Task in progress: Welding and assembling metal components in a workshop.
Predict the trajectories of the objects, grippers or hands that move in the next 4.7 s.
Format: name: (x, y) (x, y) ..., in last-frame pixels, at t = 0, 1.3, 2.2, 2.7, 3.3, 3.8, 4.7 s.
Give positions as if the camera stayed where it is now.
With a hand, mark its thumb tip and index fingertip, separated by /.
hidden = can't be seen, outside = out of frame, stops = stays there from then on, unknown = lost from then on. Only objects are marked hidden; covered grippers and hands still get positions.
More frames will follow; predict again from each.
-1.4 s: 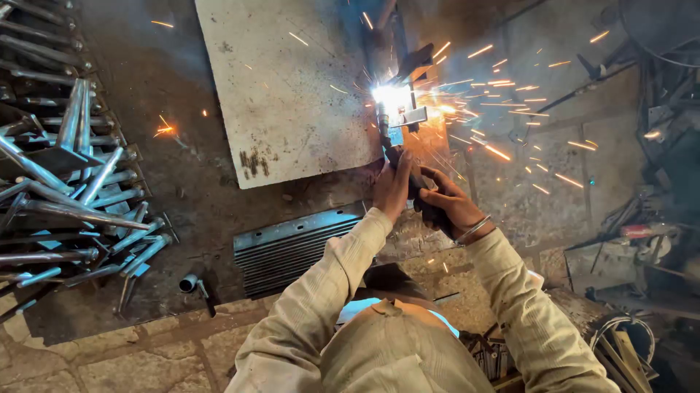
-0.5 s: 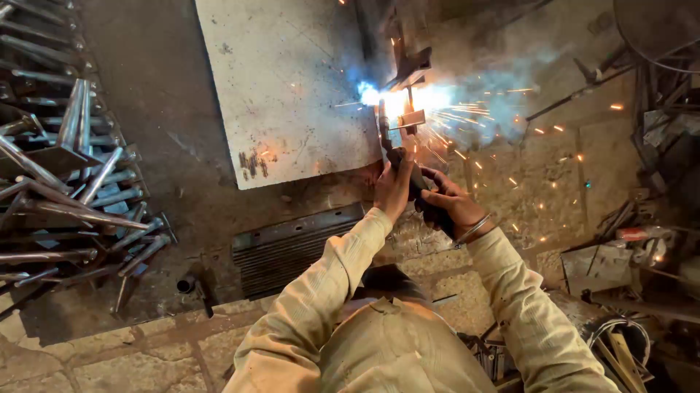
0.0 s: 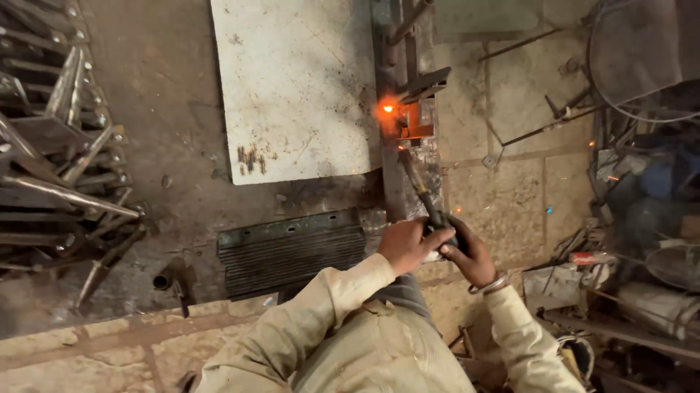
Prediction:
welding torch with black cable: (431, 207) (443, 161) (444, 160) (444, 161) (443, 161) (439, 161) (488, 187)
left hand: (446, 231)/(433, 232) (452, 187)/(434, 162) (454, 188)/(435, 162) (455, 188)/(437, 162) (451, 190)/(434, 163) (449, 190)/(431, 164) (547, 231)/(540, 231)
right hand: (443, 246)/(447, 216) (445, 161)/(439, 173) (446, 163)/(438, 172) (447, 162)/(437, 170) (445, 165)/(438, 171) (440, 168)/(439, 172) (497, 200)/(490, 196)

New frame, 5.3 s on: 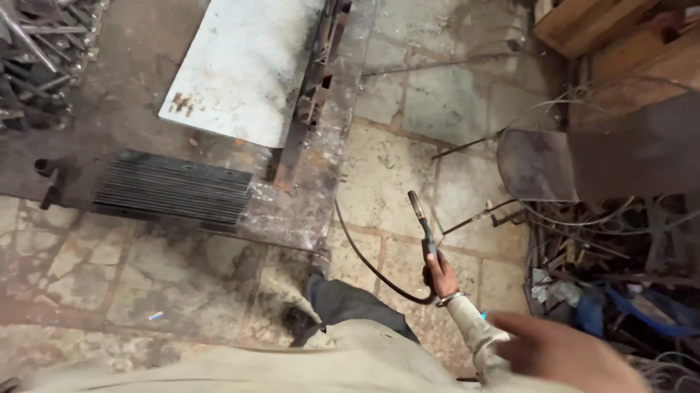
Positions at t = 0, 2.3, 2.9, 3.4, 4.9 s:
welding torch with black cable: (428, 240) outside outside (261, 12) (261, 10)
left hand: (454, 299)/(445, 280) (300, 14)/(305, 40) (292, 16)/(305, 30) stops
right hand: (430, 254)/(426, 251) outside outside (267, 1)/(250, 4) outside/(250, 0)

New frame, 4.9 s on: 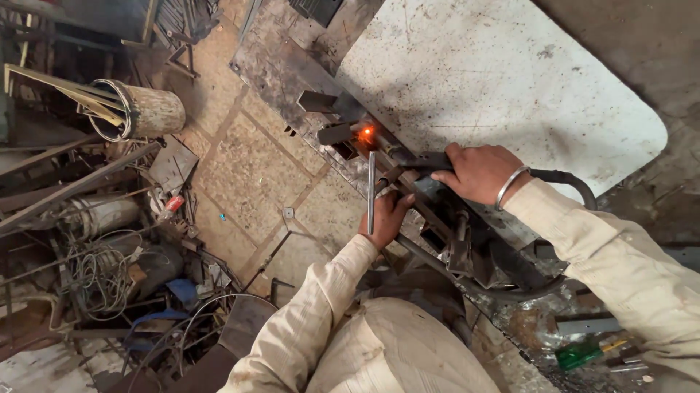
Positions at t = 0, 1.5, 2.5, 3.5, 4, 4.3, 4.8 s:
welding torch with black cable: (432, 164) (430, 159) (431, 156) hidden hidden hidden (680, 320)
left hand: (412, 197)/(402, 206) (412, 198)/(404, 202) (410, 198)/(401, 202) (413, 193)/(404, 200) (422, 303)/(422, 294) (390, 255)/(398, 251) (279, 198)/(293, 192)

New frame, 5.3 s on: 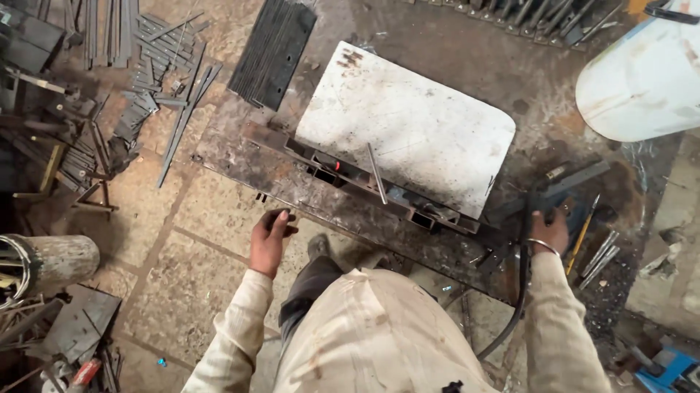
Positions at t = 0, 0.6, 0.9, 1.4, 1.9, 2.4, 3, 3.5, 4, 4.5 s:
T-handle clamp screw: (376, 174) (351, 168) (347, 158) (349, 165) (387, 178) (379, 170) (361, 165) (367, 168) stops
left hand: (283, 213)/(288, 210) (329, 160)/(324, 148) (325, 158)/(322, 147) (320, 154)/(318, 144) (322, 154)/(320, 146) (324, 153)/(322, 144) (323, 151)/(322, 143) (323, 153)/(322, 145) (325, 157)/(324, 144) (330, 153)/(323, 134)
right hand: (536, 210)/(553, 206) (360, 163)/(378, 147) (362, 162)/(366, 152) (360, 186)/(350, 175) (412, 204)/(436, 201) (376, 165)/(388, 184) (368, 171)/(356, 148) (367, 210)/(388, 201) (360, 221)/(372, 216) (436, 212)/(472, 216)

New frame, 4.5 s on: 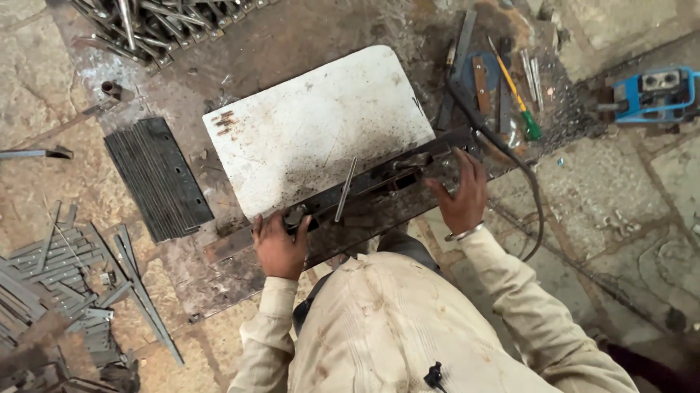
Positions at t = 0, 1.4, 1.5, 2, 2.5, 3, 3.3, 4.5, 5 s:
flat steel bracket with two rods: (359, 186) (359, 186) (359, 186) (359, 186) (345, 196) (296, 108) (273, 102) (269, 109) (281, 124)
left hand: (307, 218)/(285, 209) (291, 253)/(297, 258) (282, 255)/(289, 255) (260, 195)/(255, 190) (328, 208)/(328, 210) (285, 123)/(283, 127) (259, 115)/(256, 114) (259, 182)/(251, 192) (251, 174)/(244, 182)
right hand: (426, 177)/(452, 154) (451, 185)/(449, 186) (453, 179)/(452, 177) (398, 140)/(396, 128) (370, 200)/(367, 187) (313, 102)/(311, 100) (334, 102)/(333, 92) (347, 139)/(342, 123) (351, 124)/(361, 123)

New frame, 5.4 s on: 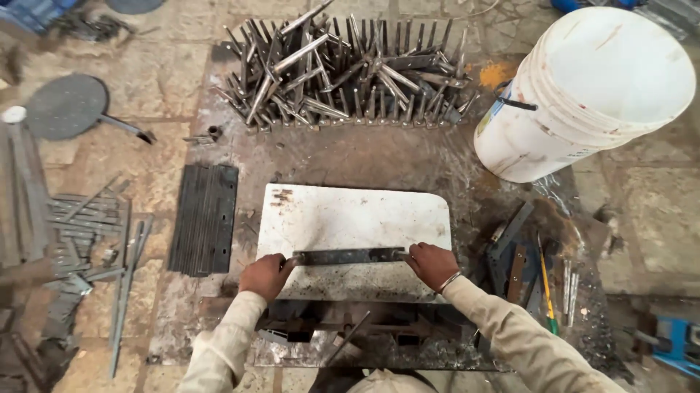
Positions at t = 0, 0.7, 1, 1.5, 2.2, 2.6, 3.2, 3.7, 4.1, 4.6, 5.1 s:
flat steel bracket with two rods: (350, 257) (357, 262) (389, 267) (471, 65) (397, 67) hidden hidden hidden hidden hidden hidden
flat steel strip with holes: hidden hidden hidden hidden hidden hidden (221, 206) (221, 206) (221, 206) (223, 209) (243, 252)
left hand: (295, 263)/(282, 269) (371, 331)/(354, 328) (371, 318)/(356, 321) (370, 315)/(357, 311) (366, 324)/(347, 307) (351, 318)/(347, 309) (209, 268)/(204, 266) (219, 250)/(215, 247) (219, 245)/(218, 245) (230, 244)/(221, 244) (187, 294)/(198, 298)
right hand: (406, 259)/(416, 257) (405, 264)/(406, 257) (392, 244)/(397, 236) (440, 21)/(457, 21) (389, 73)/(399, 62) (410, 209)/(412, 190) (384, 330)/(393, 306) (380, 372)/(396, 353) (334, 380)/(350, 361) (321, 389)/(338, 365) (358, 346)/(372, 321)

